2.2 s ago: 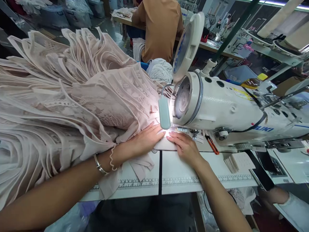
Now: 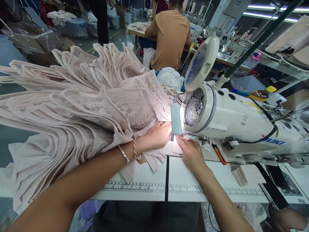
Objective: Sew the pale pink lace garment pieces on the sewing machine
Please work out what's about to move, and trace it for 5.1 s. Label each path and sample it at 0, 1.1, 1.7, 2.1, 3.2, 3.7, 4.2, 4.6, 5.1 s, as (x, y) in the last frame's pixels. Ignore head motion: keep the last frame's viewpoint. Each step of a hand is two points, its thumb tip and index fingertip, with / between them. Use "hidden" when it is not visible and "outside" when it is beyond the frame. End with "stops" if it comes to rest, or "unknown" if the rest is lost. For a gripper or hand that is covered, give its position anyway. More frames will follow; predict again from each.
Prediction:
pale pink lace garment piece: hidden hidden hidden (142, 132) (138, 126) (137, 120) (138, 118) (138, 125) (142, 117)
small pale pink fastener tab: (177, 146) (176, 144) (177, 142) (178, 148) (175, 153) (175, 153) (176, 154) (177, 152) (180, 147)
left hand: (168, 132)/(170, 134) (169, 132)/(170, 132) (171, 130)/(171, 131) (165, 143)/(164, 149) (155, 159)/(159, 155) (161, 150)/(159, 149) (165, 147)/(169, 144) (167, 152)/(170, 144) (165, 147)/(175, 146)
right hand: (187, 148)/(175, 137) (180, 143)/(175, 136) (184, 143)/(178, 138) (186, 142)/(179, 137) unknown

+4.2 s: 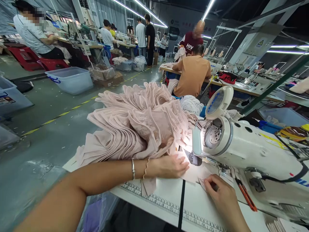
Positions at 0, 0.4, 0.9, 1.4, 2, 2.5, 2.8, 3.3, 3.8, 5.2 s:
pale pink lace garment piece: (162, 134) (161, 140) (165, 134) (164, 132) (164, 132) (162, 129) stops
small pale pink fastener tab: (194, 173) (196, 172) (198, 168) (195, 168) (195, 165) (197, 165) (196, 165) (197, 163) stops
left hand: (182, 166)/(186, 164) (184, 173)/(187, 166) (182, 167)/(193, 169) (183, 171)/(191, 168) (186, 170)/(186, 175) (190, 173)/(194, 170) (189, 172)/(194, 170) (189, 169)/(194, 168) (189, 167)/(193, 166) (185, 164)/(184, 168)
right hand: (206, 178)/(209, 188) (202, 173)/(202, 180) (197, 166)/(196, 169) (197, 165)/(196, 169) (200, 171)/(191, 162) (203, 174)/(191, 160) (204, 175)/(191, 160) (202, 172)/(191, 160) (202, 172)/(191, 162) (204, 173)/(192, 169)

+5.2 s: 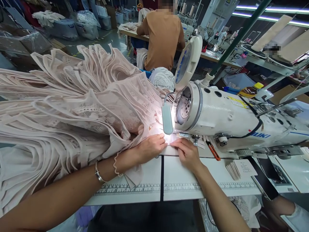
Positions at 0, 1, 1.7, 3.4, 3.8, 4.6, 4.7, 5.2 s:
left hand: (162, 144)/(162, 148) (159, 143)/(162, 146) (160, 143)/(162, 144) (163, 135)/(165, 135) stops
right hand: (181, 146)/(170, 145) (179, 147)/(168, 147) (178, 146)/(168, 143) (180, 145)/(172, 138) (181, 145)/(170, 137) stops

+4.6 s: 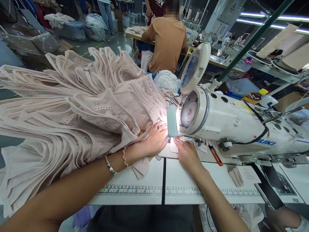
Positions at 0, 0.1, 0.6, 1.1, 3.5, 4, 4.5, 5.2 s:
pale pink lace garment piece: hidden hidden hidden hidden (141, 131) (138, 118) (136, 115) (134, 113)
small pale pink fastener tab: (174, 146) (174, 145) (174, 145) (172, 149) (182, 149) (177, 150) (172, 150) (174, 149)
left hand: (166, 138)/(168, 136) (166, 138)/(168, 136) (166, 138)/(167, 136) (155, 126)/(158, 122) (172, 161)/(176, 154) (167, 155)/(171, 148) (164, 150)/(169, 147) (166, 154)/(173, 149)
right hand: (182, 149)/(173, 139) (182, 148)/(173, 138) (182, 147)/(173, 138) (182, 144)/(177, 139) (194, 153)/(189, 149) (182, 151)/(182, 149) (177, 145)/(176, 148) (177, 144)/(177, 148)

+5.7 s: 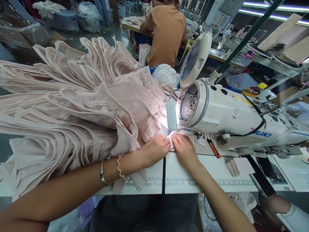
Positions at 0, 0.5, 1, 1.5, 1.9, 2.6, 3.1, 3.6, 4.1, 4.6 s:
left hand: (166, 143)/(165, 147) (169, 147)/(173, 142) (168, 144)/(172, 142) (168, 142)/(173, 140) (168, 141)/(172, 138) (160, 137)/(162, 141) (158, 137)/(166, 140) (165, 140)/(167, 143) (167, 139)/(164, 144) (166, 140)/(164, 144)
right hand: (176, 142)/(169, 138) (179, 141)/(170, 135) (181, 141)/(170, 135) (180, 141)/(170, 137) (181, 141)/(170, 135) (182, 142)/(171, 138) (184, 140)/(173, 138) (183, 140)/(174, 140) (182, 142)/(173, 143) (183, 144)/(172, 144)

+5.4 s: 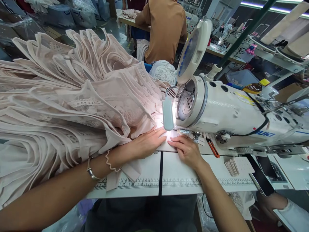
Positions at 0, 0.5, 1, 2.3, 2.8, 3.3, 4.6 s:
pale pink lace garment piece: (127, 104) (127, 103) (127, 105) hidden (129, 102) (129, 101) (129, 98)
small pale pink fastener tab: hidden hidden hidden (174, 140) (172, 140) (172, 140) (169, 144)
left hand: (159, 140)/(162, 144) (161, 139)/(162, 142) (164, 139)/(167, 136) unknown
right hand: (178, 144)/(168, 144) (177, 143)/(167, 140) (178, 142)/(168, 135) (181, 141)/(171, 134) (181, 142)/(170, 133) (179, 141)/(169, 132) (174, 139)/(170, 136)

